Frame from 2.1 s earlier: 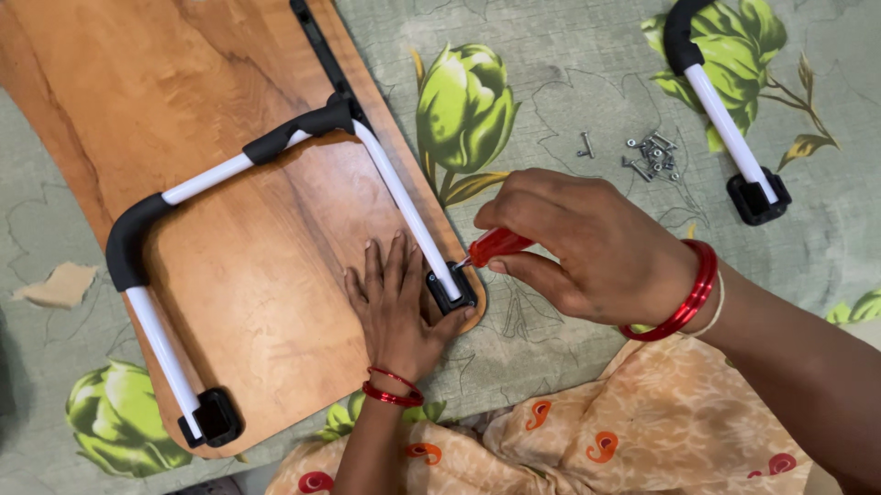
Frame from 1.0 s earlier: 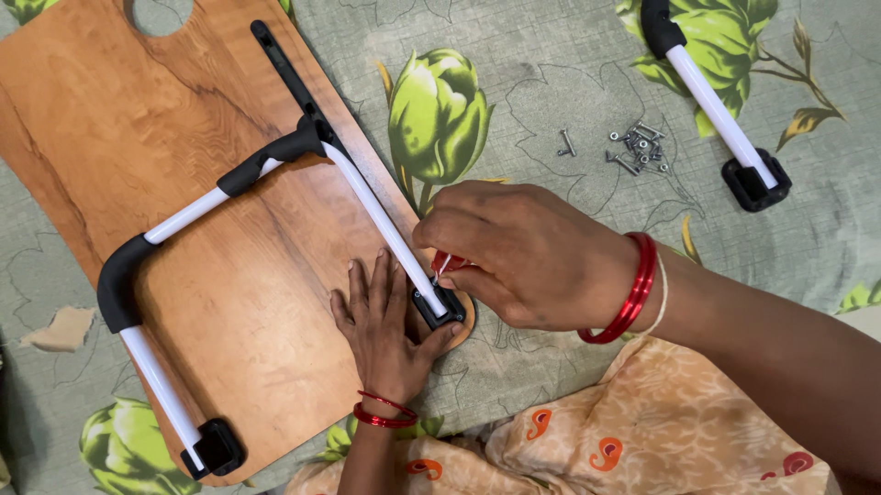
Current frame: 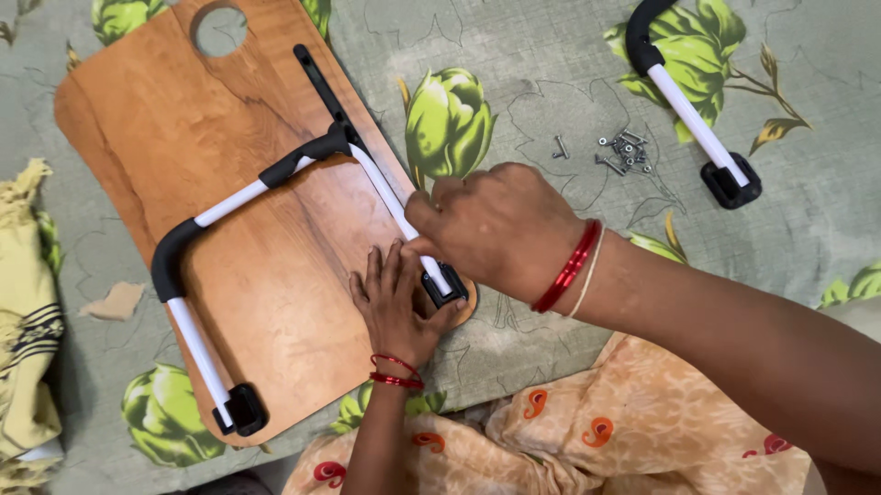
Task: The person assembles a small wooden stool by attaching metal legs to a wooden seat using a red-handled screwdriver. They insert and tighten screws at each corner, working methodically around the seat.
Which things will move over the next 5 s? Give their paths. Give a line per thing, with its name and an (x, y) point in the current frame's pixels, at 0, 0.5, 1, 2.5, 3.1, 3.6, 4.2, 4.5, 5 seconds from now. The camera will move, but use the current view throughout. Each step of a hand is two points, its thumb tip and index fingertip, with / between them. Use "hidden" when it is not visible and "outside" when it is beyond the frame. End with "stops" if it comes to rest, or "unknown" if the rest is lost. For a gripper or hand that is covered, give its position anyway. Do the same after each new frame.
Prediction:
left hand: (461, 306)/(409, 249) (461, 294)/(420, 245) (462, 292)/(422, 246) (457, 290)/(418, 243) (428, 282)/(392, 248) (424, 269)/(415, 243) (421, 258)/(418, 240) (446, 277)/(432, 248) (412, 250)/(405, 233)
right hand: (428, 249)/(451, 224) (418, 251)/(409, 233) (426, 237)/(421, 223) (438, 280)/(415, 250) (385, 267)/(386, 256) (397, 280)/(413, 271) (398, 274)/(400, 262) (407, 269)/(412, 265) (397, 255)/(396, 239)

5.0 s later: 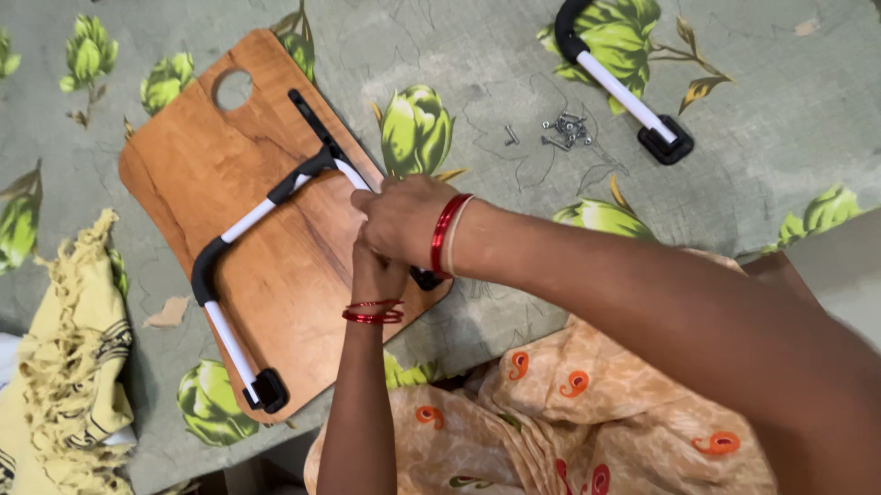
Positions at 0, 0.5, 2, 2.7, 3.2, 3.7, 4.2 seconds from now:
left hand: (406, 244)/(399, 230) (415, 248)/(400, 230) (458, 272)/(425, 234) (463, 270)/(413, 235) (442, 257)/(415, 231) (433, 274)/(425, 257) (446, 268)/(425, 239)
right hand: (382, 242)/(382, 229) (371, 245)/(374, 240) (386, 239)/(392, 237) (397, 248)/(394, 241) (384, 258)/(390, 255) (372, 251)/(377, 252) (371, 249)/(375, 245)

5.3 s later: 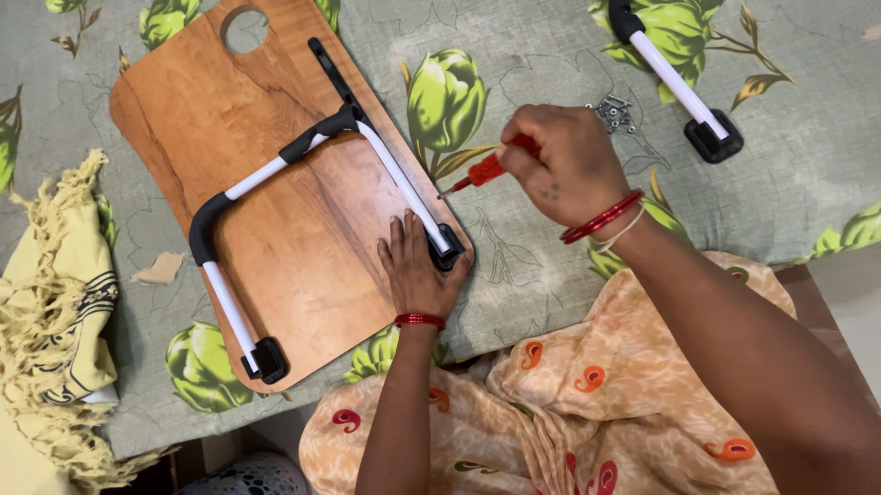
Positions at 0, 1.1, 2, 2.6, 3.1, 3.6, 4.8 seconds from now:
red-handled screwdriver: (490, 168) (598, 138) (593, 179) (579, 192) (574, 197) (523, 214) (451, 235)
small metal screw: hidden (535, 121) (486, 180) (471, 200) (473, 209) (433, 245) hidden
left hand: (466, 257)/(415, 216) (496, 242)/(473, 210) (484, 185)/(489, 175) (468, 201)/(475, 199) (469, 206)/(479, 205) (420, 244)/(404, 222) (468, 267)/(447, 231)
right hand: (506, 150)/(513, 149) (616, 145)/(625, 142) (655, 177)/(655, 171) (639, 190)/(640, 181) (631, 192)/(631, 181) (562, 208)/(562, 191) (485, 237)/(452, 225)

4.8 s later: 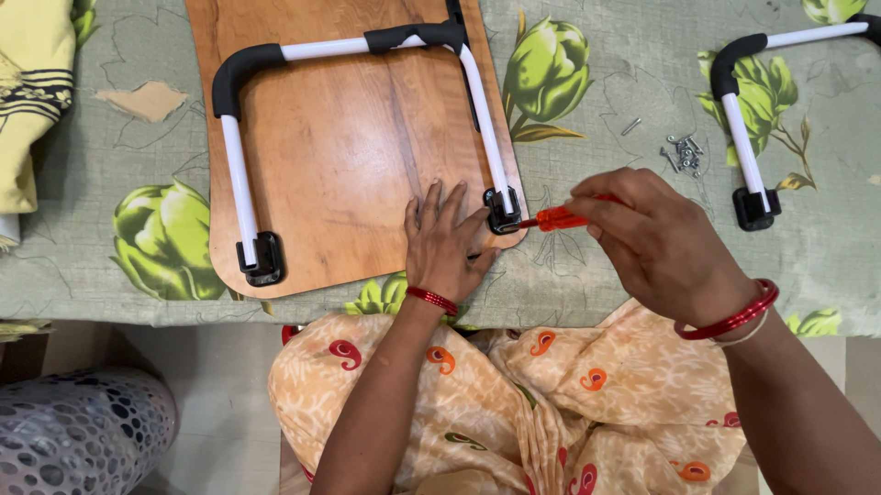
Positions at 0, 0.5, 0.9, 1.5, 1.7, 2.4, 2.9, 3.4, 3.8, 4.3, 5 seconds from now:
red-handled screwdriver: (562, 217) (559, 229) (555, 221) (557, 210) (565, 218) (559, 216) (556, 215) (555, 213) (555, 214) (533, 218) (526, 218)
right hand: (596, 233)/(575, 208) (566, 235)/(560, 200) (555, 203)/(578, 170) (576, 212)/(605, 194) (583, 228)/(579, 214) (580, 224)/(565, 201) (578, 227)/(585, 204) (569, 222)/(595, 202) (568, 216)/(596, 207) (577, 224)/(560, 216) (552, 223)/(547, 214)

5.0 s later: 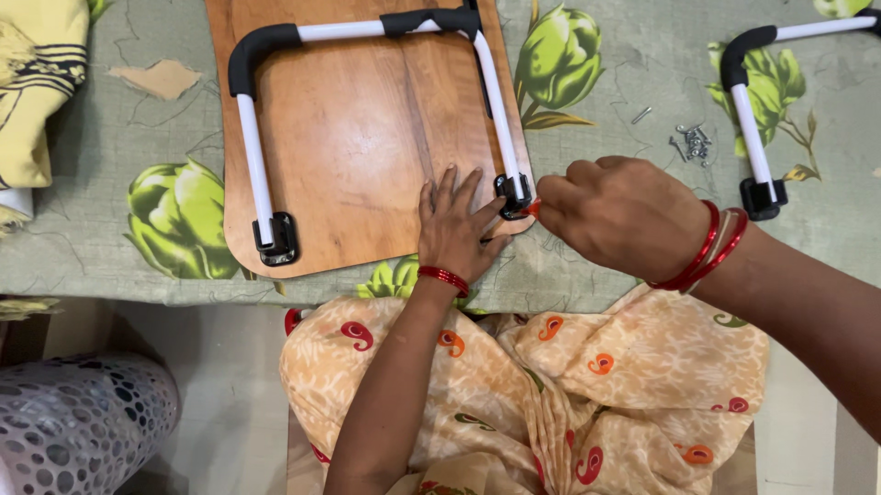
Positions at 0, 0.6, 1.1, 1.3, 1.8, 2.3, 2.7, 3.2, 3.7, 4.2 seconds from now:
red-handled screwdriver: (534, 208) (558, 202) (531, 209) (527, 209) (542, 207) (549, 200) (588, 203) (736, 216) (721, 201) (746, 201)
left hand: (506, 242)/(502, 201) (505, 243)/(502, 201) (506, 243)/(503, 200) (506, 242)/(502, 200) (506, 242)/(502, 198) (505, 241)/(500, 198) (504, 243)/(502, 196) (512, 216)/(500, 177) (520, 195)/(501, 162) (521, 197)/(503, 162)
right hand: (560, 213)/(555, 204) (575, 209)/(583, 197) (569, 202)/(573, 203) (555, 202)/(558, 202) (581, 204)/(562, 196) (562, 214)/(565, 189) (583, 189)/(621, 197) (741, 230)/(759, 224) (730, 223)/(744, 220) (753, 216)/(772, 215)

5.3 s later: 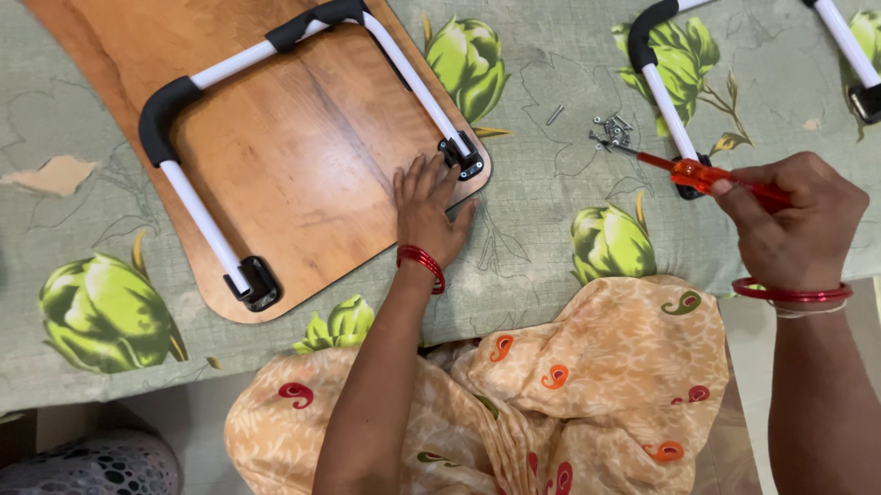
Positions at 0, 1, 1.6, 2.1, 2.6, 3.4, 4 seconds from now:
red-handled screwdriver: (699, 176) (609, 218) (551, 234) (480, 221) (451, 189) (514, 218) (507, 223)
wooden seat board with attached white leg frame: (262, 106) (262, 106) (262, 106) (262, 106) (297, 104) (317, 99) (322, 98)
small metal screw: (596, 139) (481, 193) (442, 223) (368, 235) (340, 219) (411, 250) (409, 259)
left hand: (474, 202)/(457, 169) (468, 207)/(473, 196) (436, 222)/(442, 215) (333, 208)/(327, 191) (271, 201)/(219, 201) (372, 234)/(301, 179) (371, 237)/(304, 179)
right hand: (721, 182)/(741, 184) (646, 221)/(648, 222) (584, 241)/(588, 232) (520, 225)/(523, 208) (500, 178)/(507, 169) (561, 201)/(571, 185) (548, 211)/(562, 182)

